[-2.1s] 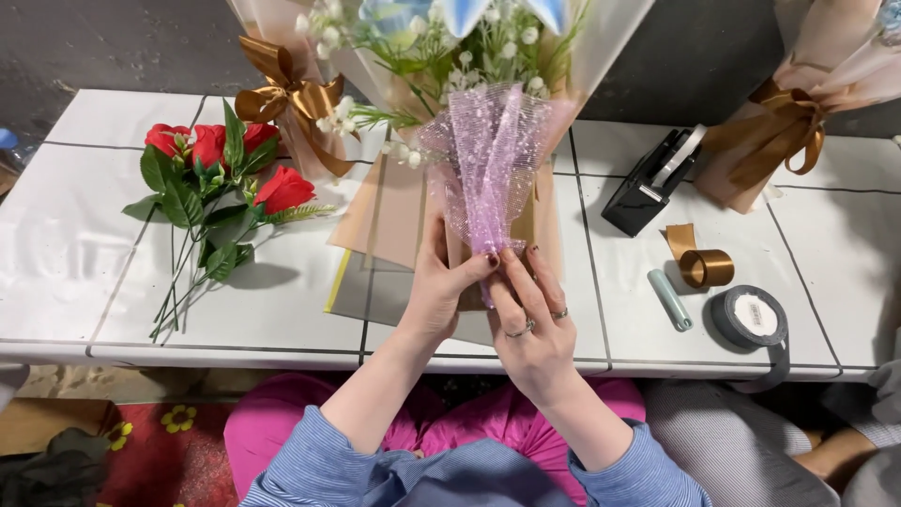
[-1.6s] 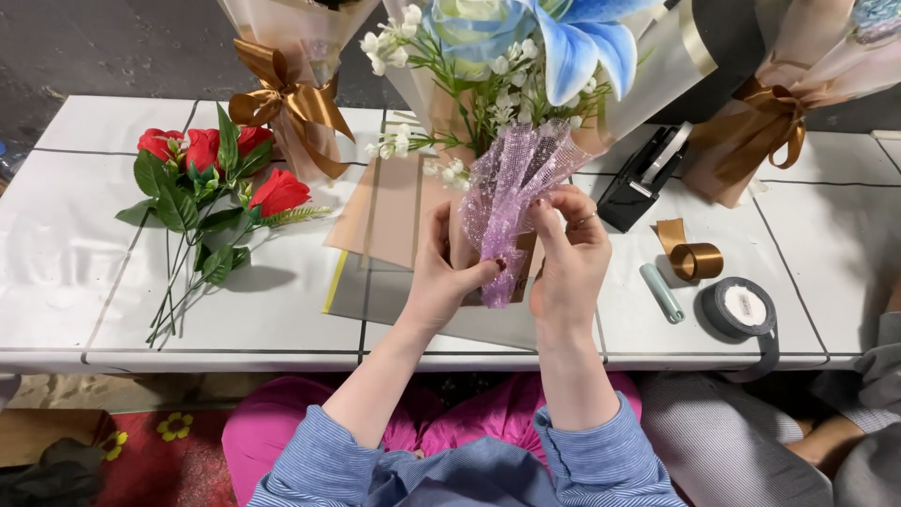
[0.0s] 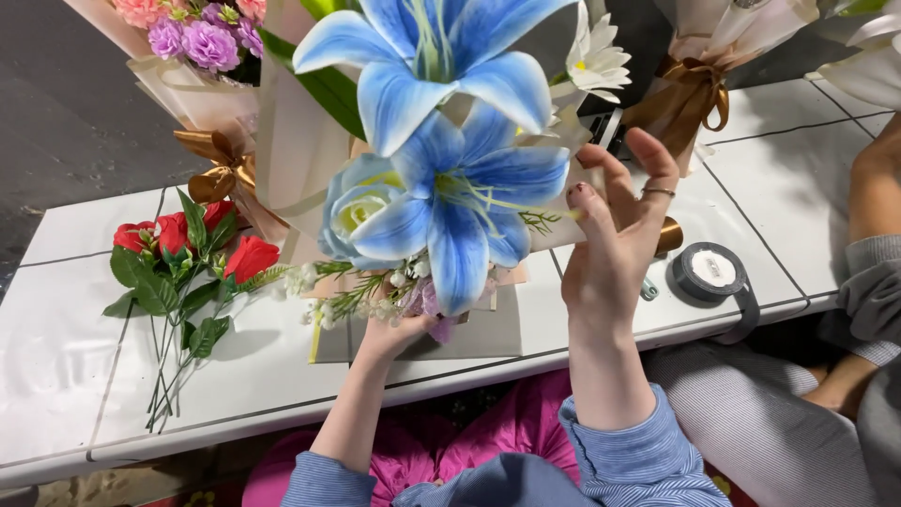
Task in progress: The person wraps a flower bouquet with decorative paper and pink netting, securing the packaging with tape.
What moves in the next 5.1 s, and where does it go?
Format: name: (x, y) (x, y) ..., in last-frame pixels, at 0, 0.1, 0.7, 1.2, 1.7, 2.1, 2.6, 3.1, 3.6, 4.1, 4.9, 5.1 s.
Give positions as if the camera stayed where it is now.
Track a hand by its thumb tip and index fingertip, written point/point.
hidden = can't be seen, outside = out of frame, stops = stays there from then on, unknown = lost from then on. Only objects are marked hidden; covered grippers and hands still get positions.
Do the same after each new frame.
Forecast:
blue lily bouquet wrapped in paper and pink netting: (436, 176) (431, 175) (438, 182) (420, 140) (442, 113) (446, 117) (458, 117) (464, 116) (452, 117) (462, 115) stops
left hand: (436, 297)/(428, 265) (404, 269)/(442, 257) (420, 306)/(430, 281) (430, 276)/(411, 239) (458, 239)/(430, 210) (459, 234)/(429, 206) (466, 230)/(431, 197) (470, 223)/(435, 193) (466, 220)/(432, 196) stops
right hand: (577, 186)/(635, 142) (569, 180)/(642, 131) (600, 166)/(645, 118) (662, 143)/(669, 132) (588, 209)/(602, 181) (602, 176)/(604, 178) (602, 164)/(620, 171) (614, 152)/(639, 168) (610, 164)/(611, 183) (592, 196)/(598, 210) (548, 196)/(550, 201) (497, 222)/(500, 225)

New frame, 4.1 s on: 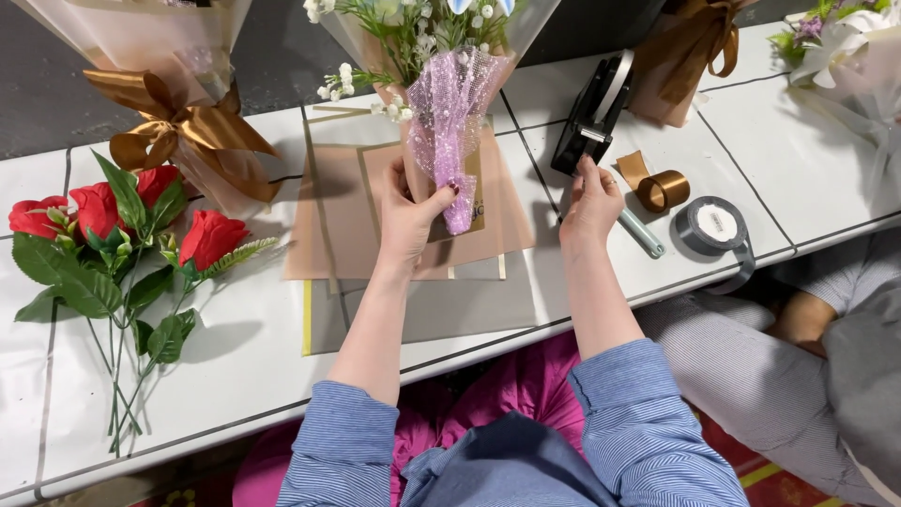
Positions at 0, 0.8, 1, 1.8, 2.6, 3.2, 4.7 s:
blue lily bouquet wrapped in paper and pink netting: (443, 59) (448, 58) (450, 59) (457, 76) (448, 83) (456, 80) (443, 88)
left hand: (457, 188)/(416, 160) (455, 193)/(414, 165) (461, 196)/(415, 167) (468, 202)/(405, 162) (468, 208)/(408, 169) (466, 215)/(421, 172) (464, 227)/(420, 186)
right hand: (582, 154)/(588, 169) (545, 158)/(546, 164) (500, 195)/(504, 199) (468, 240)/(480, 238) (468, 235)/(503, 226) (474, 232)/(459, 192) (488, 247)/(496, 201)

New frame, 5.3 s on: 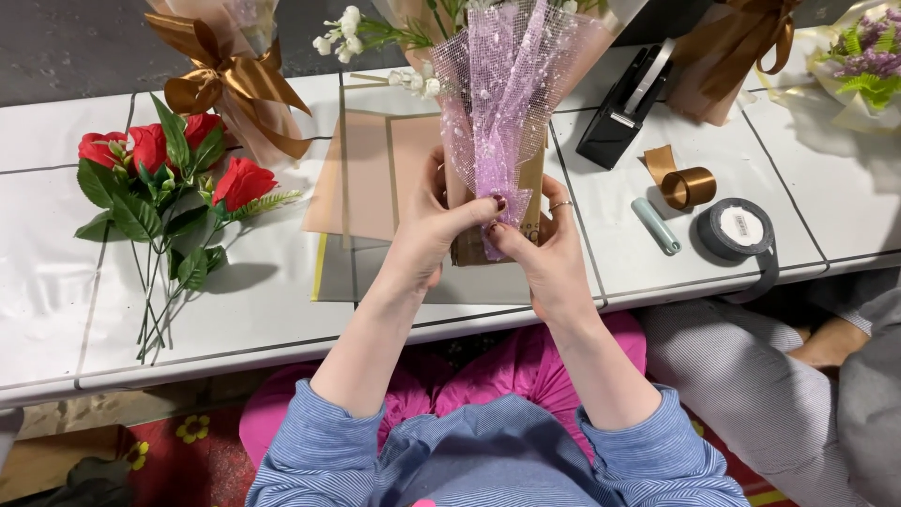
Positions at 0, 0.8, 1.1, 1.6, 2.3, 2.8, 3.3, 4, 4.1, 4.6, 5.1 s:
blue lily bouquet wrapped in paper and pink netting: (504, 56) (460, 54) (450, 46) (465, 48) (465, 37) (477, 42) (490, 51) (513, 85) (511, 83) (515, 87) (519, 86)
left hand: (504, 203)/(472, 152) (482, 155)/(450, 127) (473, 157)/(437, 127) (486, 155)/(446, 125) (485, 133)/(439, 109) (477, 123)/(448, 105) (479, 147)/(441, 111) (495, 175)/(453, 134) (493, 178)/(453, 136) (492, 184)/(457, 142) (492, 191)/(457, 144)
right hand: (494, 230)/(530, 176) (578, 173)/(595, 155) (603, 152)/(632, 119) (625, 117)/(631, 123) (631, 139)/(640, 150) (613, 175)/(617, 183) (607, 158)/(616, 159) (533, 230)/(541, 231) (545, 227)/(548, 227) (524, 220)/(546, 228) (518, 220)/(563, 201)

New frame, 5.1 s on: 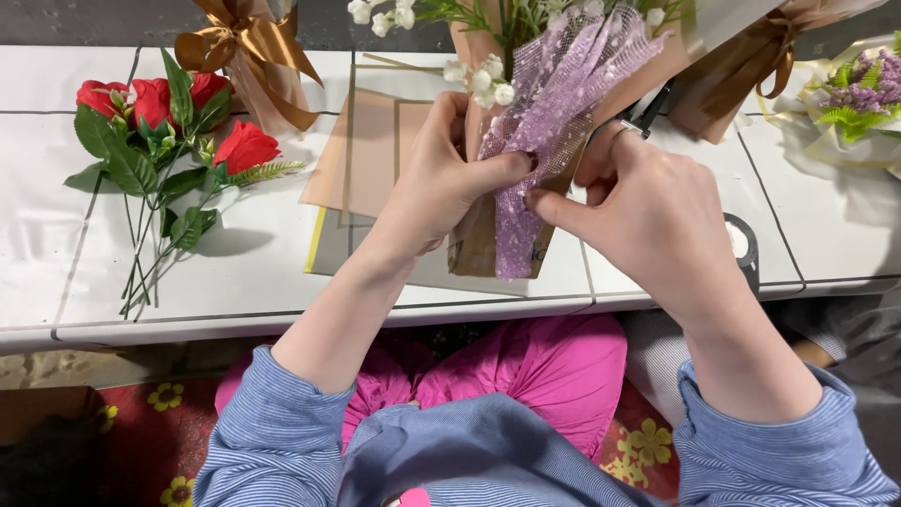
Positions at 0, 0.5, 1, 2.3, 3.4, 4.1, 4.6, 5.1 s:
blue lily bouquet wrapped in paper and pink netting: (563, 63) (555, 62) (550, 58) (537, 68) (515, 81) (446, 55) (491, 54) (518, 53)
left hand: (527, 163)/(492, 117) (533, 165)/(502, 119) (524, 161)/(489, 116) (547, 161)/(516, 113) (518, 157)/(506, 130) (480, 135)/(443, 102) (517, 131)/(471, 102) (531, 125)/(488, 109)
right hand: (544, 199)/(589, 184) (554, 198)/(553, 128) (526, 198)/(543, 139) (572, 161)/(577, 172) (711, 131)/(734, 136) (649, 150)/(653, 137) (647, 133)/(662, 144) (653, 142)/(654, 155)

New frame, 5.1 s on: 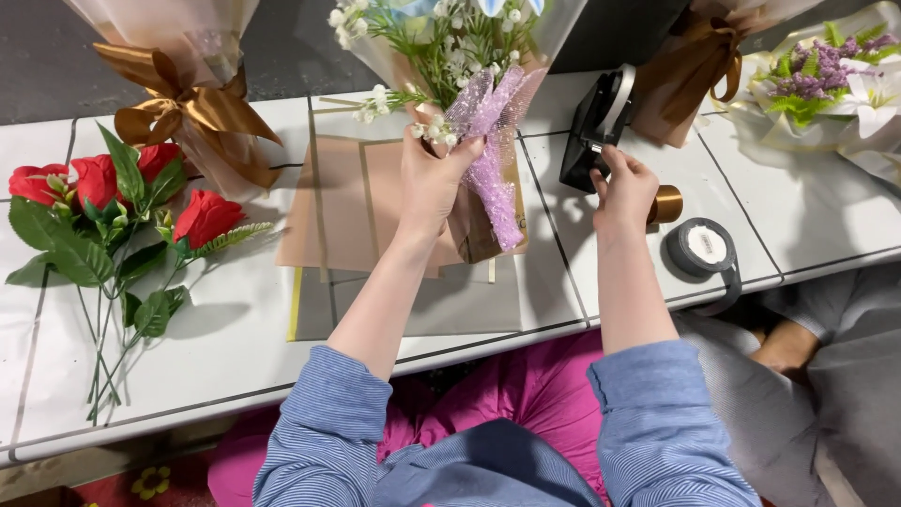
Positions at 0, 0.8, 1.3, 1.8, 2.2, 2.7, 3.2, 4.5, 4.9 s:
blue lily bouquet wrapped in paper and pink netting: (465, 73) (478, 83) (495, 98) (494, 91) (497, 89) (491, 89) (494, 88) (470, 99) (459, 106)
left hand: (487, 142)/(443, 130) (472, 139)/(440, 122) (484, 160)/(445, 148) (482, 156)/(444, 151) (487, 156)/(444, 148) (484, 153)/(444, 145) (486, 154)/(442, 151) (474, 182)/(433, 151) (478, 185)/(444, 154)
right hand: (607, 141)/(610, 152) (582, 165)/(586, 170) (483, 211)/(489, 211) (478, 205)/(497, 198) (473, 209)/(502, 194) (485, 213)/(492, 218) (487, 219)/(498, 215) (464, 224)/(508, 154) (505, 195)/(514, 166)

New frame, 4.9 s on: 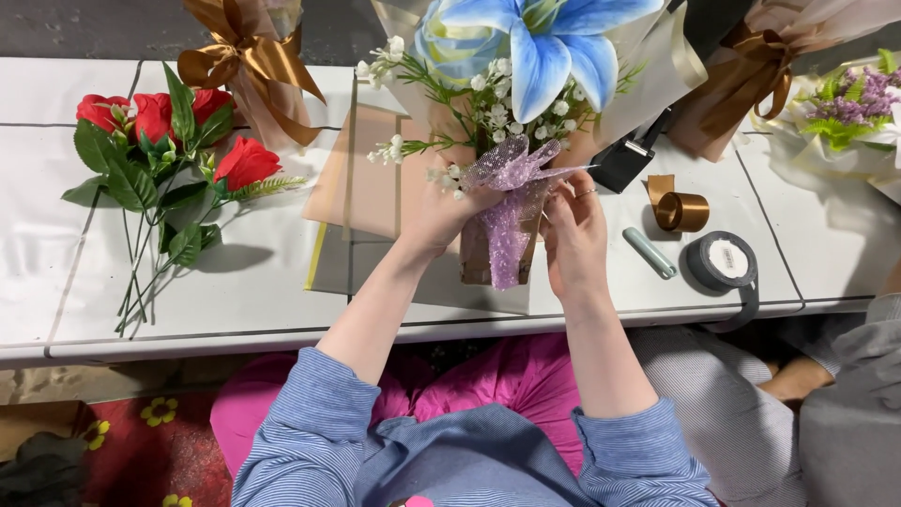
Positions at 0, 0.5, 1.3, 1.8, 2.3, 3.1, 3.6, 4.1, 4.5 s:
blue lily bouquet wrapped in paper and pink netting: (514, 106) (534, 125) (481, 114) (487, 96) (495, 95) (503, 96) (492, 96) (513, 105) (514, 110)
left hand: (522, 186)/(492, 150) (511, 215)/(497, 172) (486, 203)/(467, 160) (505, 168)/(480, 132) (507, 170)/(477, 130) (509, 173)/(476, 130) (497, 180)/(466, 123) (501, 187)/(470, 131) (493, 189)/(463, 147)
right hand: (545, 200)/(558, 173) (579, 158)/(615, 145) (636, 136)/(637, 147) (645, 144)/(646, 155) (615, 162)/(615, 182) (593, 178)/(595, 195) (596, 170)/(592, 172) (537, 216)/(536, 218) (530, 216)/(534, 222)

